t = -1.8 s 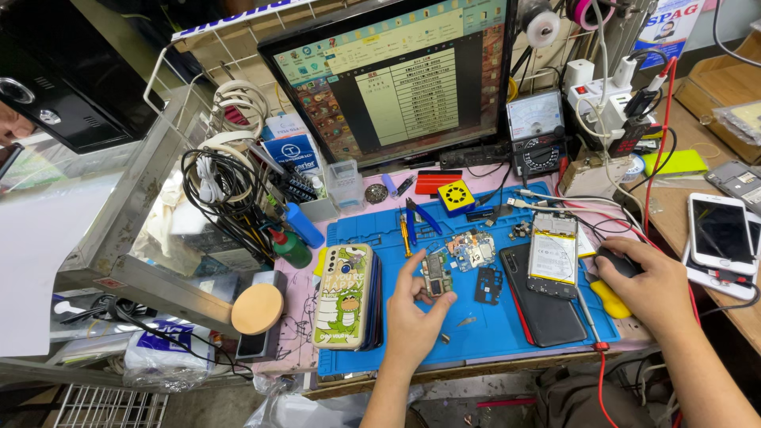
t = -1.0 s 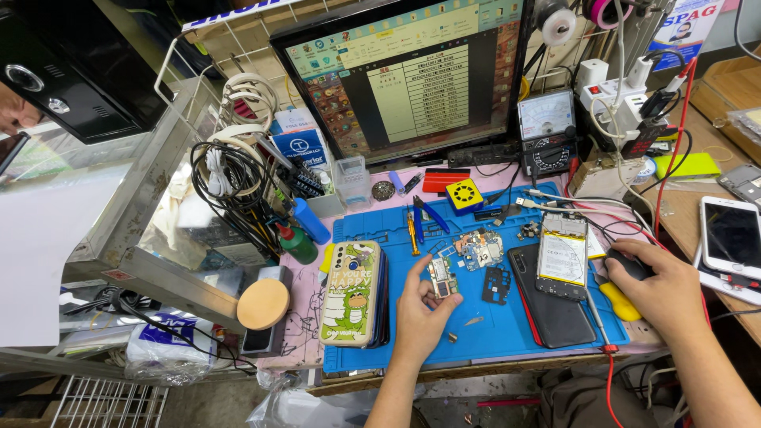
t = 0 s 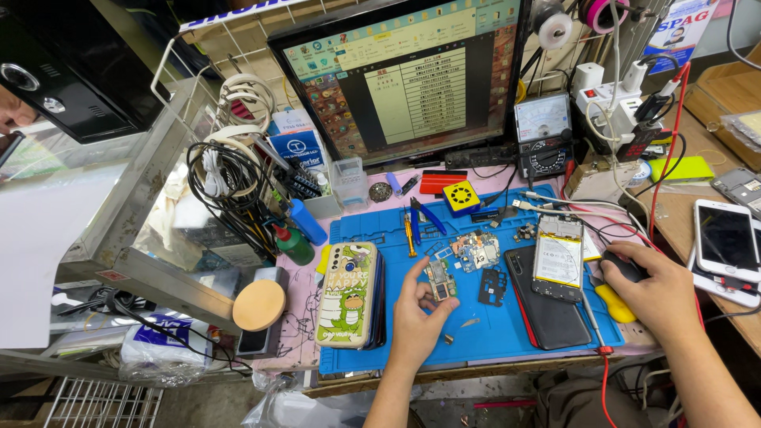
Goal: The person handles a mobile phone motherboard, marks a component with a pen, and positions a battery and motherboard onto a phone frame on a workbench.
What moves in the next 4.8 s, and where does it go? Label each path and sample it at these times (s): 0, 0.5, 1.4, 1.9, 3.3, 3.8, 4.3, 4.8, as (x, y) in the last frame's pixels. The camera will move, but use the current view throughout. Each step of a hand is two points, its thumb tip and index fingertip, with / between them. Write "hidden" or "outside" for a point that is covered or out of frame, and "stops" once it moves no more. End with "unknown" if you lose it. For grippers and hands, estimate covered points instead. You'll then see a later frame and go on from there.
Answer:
small green phone motherboard with copper back: (440, 281) (481, 302) (498, 286) (490, 274) (470, 223) stops
left hand: (458, 302)/(428, 256) (502, 344)/(457, 266) (516, 330)/(471, 244) (502, 315)/(468, 244) (479, 248)/(462, 203) (484, 255)/(462, 203) stops

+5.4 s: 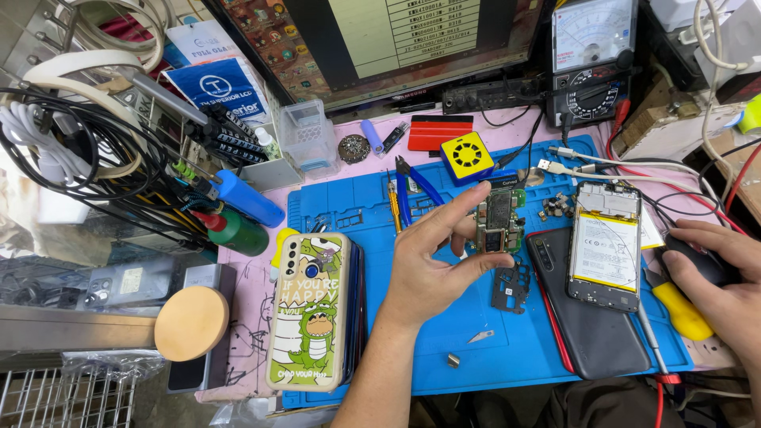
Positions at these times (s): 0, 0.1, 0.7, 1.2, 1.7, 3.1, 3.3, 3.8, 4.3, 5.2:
small green phone motherboard with copper back: (499, 221) (501, 222) (497, 218) (498, 219) (489, 197) (480, 197) (479, 198) (479, 198) (544, 254) (558, 236)
left hand: (514, 265)/(484, 186) (514, 265)/(488, 186) (512, 259)/(483, 184) (513, 258)/(485, 183) (508, 240)/(473, 163) (496, 237)/(467, 168) (496, 237)/(468, 167) (498, 238)/(466, 166) (561, 307)/(525, 202) (566, 284)/(544, 198)
right hand: (668, 254)/(678, 234) (669, 254)/(681, 234) (667, 254)/(677, 235) (667, 253)/(678, 235) (673, 248)/(685, 227) (676, 263)/(697, 239) (679, 263)/(695, 245) (680, 265)/(691, 236) (674, 265)/(683, 240) (672, 264)/(681, 237)

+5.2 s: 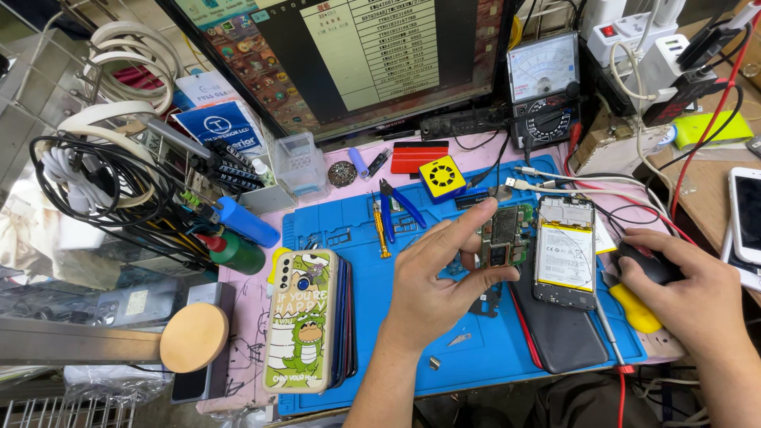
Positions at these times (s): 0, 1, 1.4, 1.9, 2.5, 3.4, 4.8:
small green phone motherboard with copper back: (505, 237) (509, 246) (509, 253) (509, 255) (517, 272) (496, 188) (495, 206)
left hand: (518, 278)/(490, 205) (521, 292)/(492, 212) (520, 297)/(489, 219) (526, 306)/(485, 214) (532, 321)/(497, 224) (507, 229)/(483, 155) (504, 251)/(477, 174)

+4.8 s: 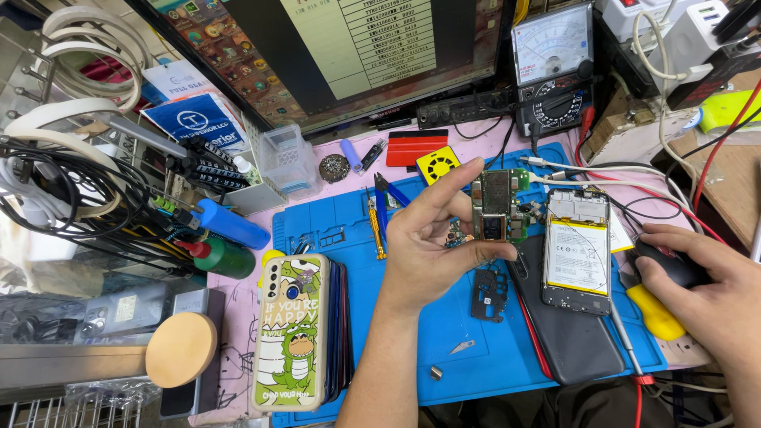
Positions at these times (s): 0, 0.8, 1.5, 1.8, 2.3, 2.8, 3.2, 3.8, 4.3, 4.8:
small green phone motherboard with copper back: (499, 206) (494, 195) (494, 192) (497, 198) (495, 200) (495, 200) (495, 200) (492, 182) (497, 188) (499, 191)
left hand: (510, 255)/(478, 170) (507, 242)/(471, 156) (506, 241)/(471, 157) (504, 240)/(477, 168) (506, 241)/(477, 169) (506, 243)/(477, 170) (507, 243)/(477, 170) (510, 231)/(477, 147) (511, 234)/(484, 149) (511, 235)/(483, 152)

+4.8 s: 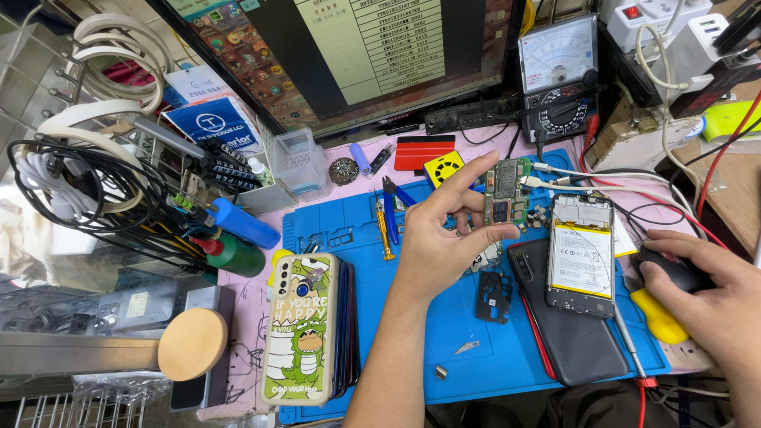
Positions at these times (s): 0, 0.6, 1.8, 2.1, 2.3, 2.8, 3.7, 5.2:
small green phone motherboard with copper back: (505, 194) (509, 199) (509, 198) (503, 201) (509, 193) (457, 289) (438, 344) (438, 344)
left hand: (517, 237)/(490, 157) (523, 248)/(494, 166) (515, 241)/(493, 161) (497, 214)/(488, 157) (496, 204)/(484, 148) (450, 300)/(445, 272) (420, 367)/(416, 327) (429, 349)/(415, 320)
right hand: (647, 268)/(654, 249) (648, 267)/(655, 247) (648, 267)/(654, 247) (648, 270)/(656, 240) (650, 270)/(658, 242) (664, 270)/(672, 240) (658, 268)/(668, 239) (658, 277)/(661, 279)

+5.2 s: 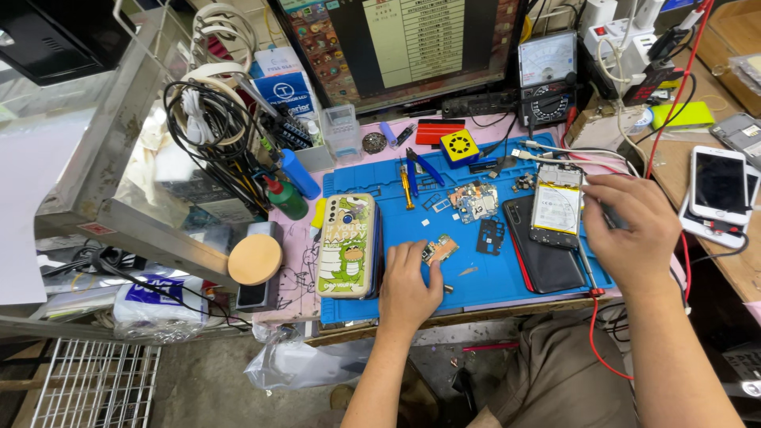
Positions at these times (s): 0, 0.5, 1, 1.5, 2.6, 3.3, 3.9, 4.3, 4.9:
black marker pen: hidden hidden hidden (406, 222) (493, 245) (478, 250) (478, 252) (479, 248) (494, 241)
left hand: (435, 262)/(425, 242) (441, 260)/(438, 237) (295, 127)/(293, 123) (376, 226)/(387, 199) (440, 294)/(431, 280) stops
right hand: (591, 194)/(591, 193) (602, 227)/(599, 224) (548, 340)/(545, 327) (506, 319)/(512, 272) (470, 250)/(472, 237) (453, 255)/(458, 250) (454, 257)/(459, 254) (455, 252)/(460, 247) (468, 238)/(474, 236)

